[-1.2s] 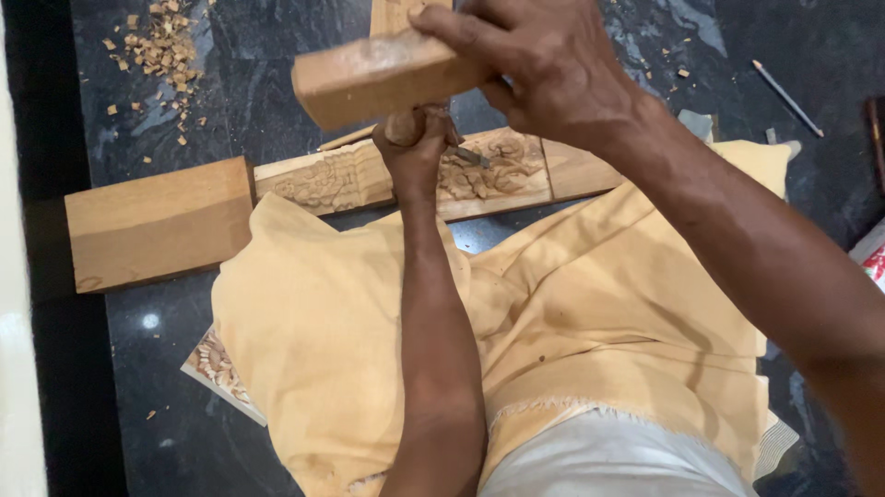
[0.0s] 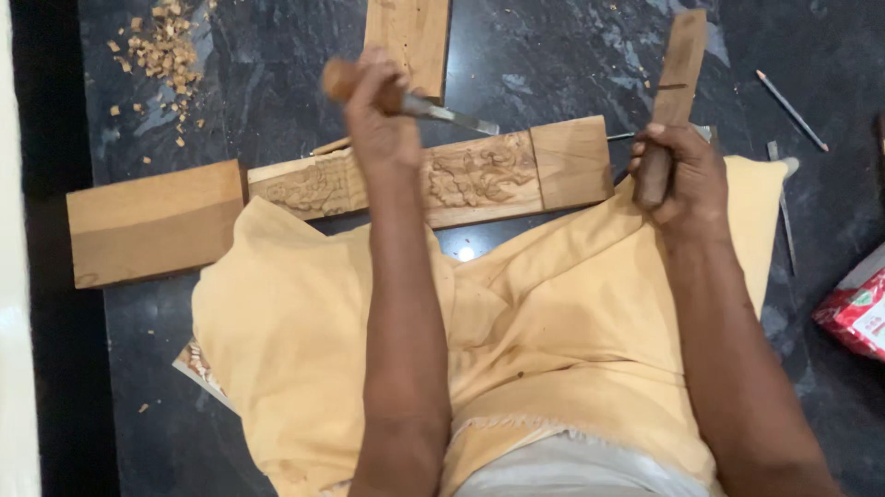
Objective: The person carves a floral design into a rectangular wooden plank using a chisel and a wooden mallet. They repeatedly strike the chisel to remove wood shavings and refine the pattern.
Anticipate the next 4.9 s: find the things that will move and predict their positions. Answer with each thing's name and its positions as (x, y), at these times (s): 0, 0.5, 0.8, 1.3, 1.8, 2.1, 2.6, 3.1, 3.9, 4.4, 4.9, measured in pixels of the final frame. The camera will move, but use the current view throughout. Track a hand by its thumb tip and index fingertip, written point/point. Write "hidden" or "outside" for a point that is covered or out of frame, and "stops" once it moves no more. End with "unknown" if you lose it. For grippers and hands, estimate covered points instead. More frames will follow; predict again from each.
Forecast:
wooden-handled chisel: (405, 102) (585, 157) (595, 162) (612, 163) (603, 164) (602, 161) (594, 157) (578, 151) (573, 150) stops
wooden block mallet: (672, 108) (779, 117) (786, 150) (797, 180) (788, 184) (774, 155) (747, 137) (716, 137) (669, 138) (675, 137) (689, 128)
left hand: (381, 61)/(376, 49) (657, 154)/(659, 114) (680, 176)/(655, 143) (674, 174)/(674, 134) (662, 171)/(664, 142) (649, 159)/(662, 133) (639, 153)/(657, 118) (625, 150)/(639, 117) (624, 144)/(637, 115) (621, 137)/(636, 106) (623, 135)/(639, 105)
right hand: (651, 133)/(655, 129) (725, 171)/(763, 141) (745, 186)/(776, 160) (752, 204)/(794, 180) (744, 211)/(781, 191) (710, 210)/(775, 158) (686, 200)/(747, 133) (669, 197)/(703, 144) (645, 193)/(682, 125) (651, 192)/(678, 135) (657, 185)/(690, 119)

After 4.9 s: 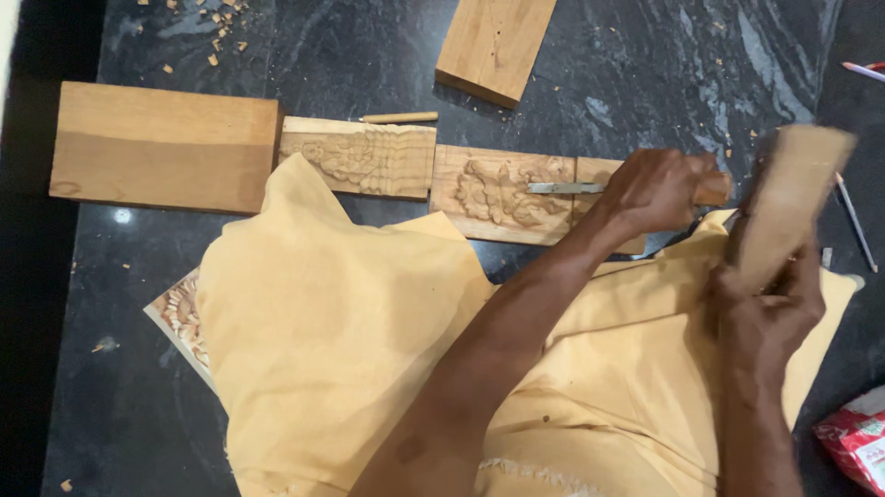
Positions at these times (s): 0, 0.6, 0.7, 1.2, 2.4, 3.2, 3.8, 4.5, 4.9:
wooden-handled chisel: (631, 188) (626, 184) (629, 183) (630, 176) (630, 167) (631, 157) (626, 146) (668, 196) (644, 193)
wooden block mallet: (779, 218) (763, 204) (795, 198) (807, 185) (768, 165) (820, 136) (782, 108) (859, 267) (851, 268)
left hand: (683, 195)/(711, 170) (678, 186)/(704, 165) (678, 184)/(703, 164) (678, 182)/(706, 154) (682, 168)/(706, 138) (683, 151)/(701, 120) (682, 131)/(690, 94) (756, 201)/(752, 197) (713, 195)/(714, 190)
right hand: (721, 264)/(782, 210) (721, 261)/(783, 207) (730, 249)/(797, 196) (727, 243)/(781, 194) (736, 217)/(791, 171) (755, 195)/(803, 157) (768, 176)/(815, 125) (809, 268)/(864, 251) (797, 289)/(838, 275)

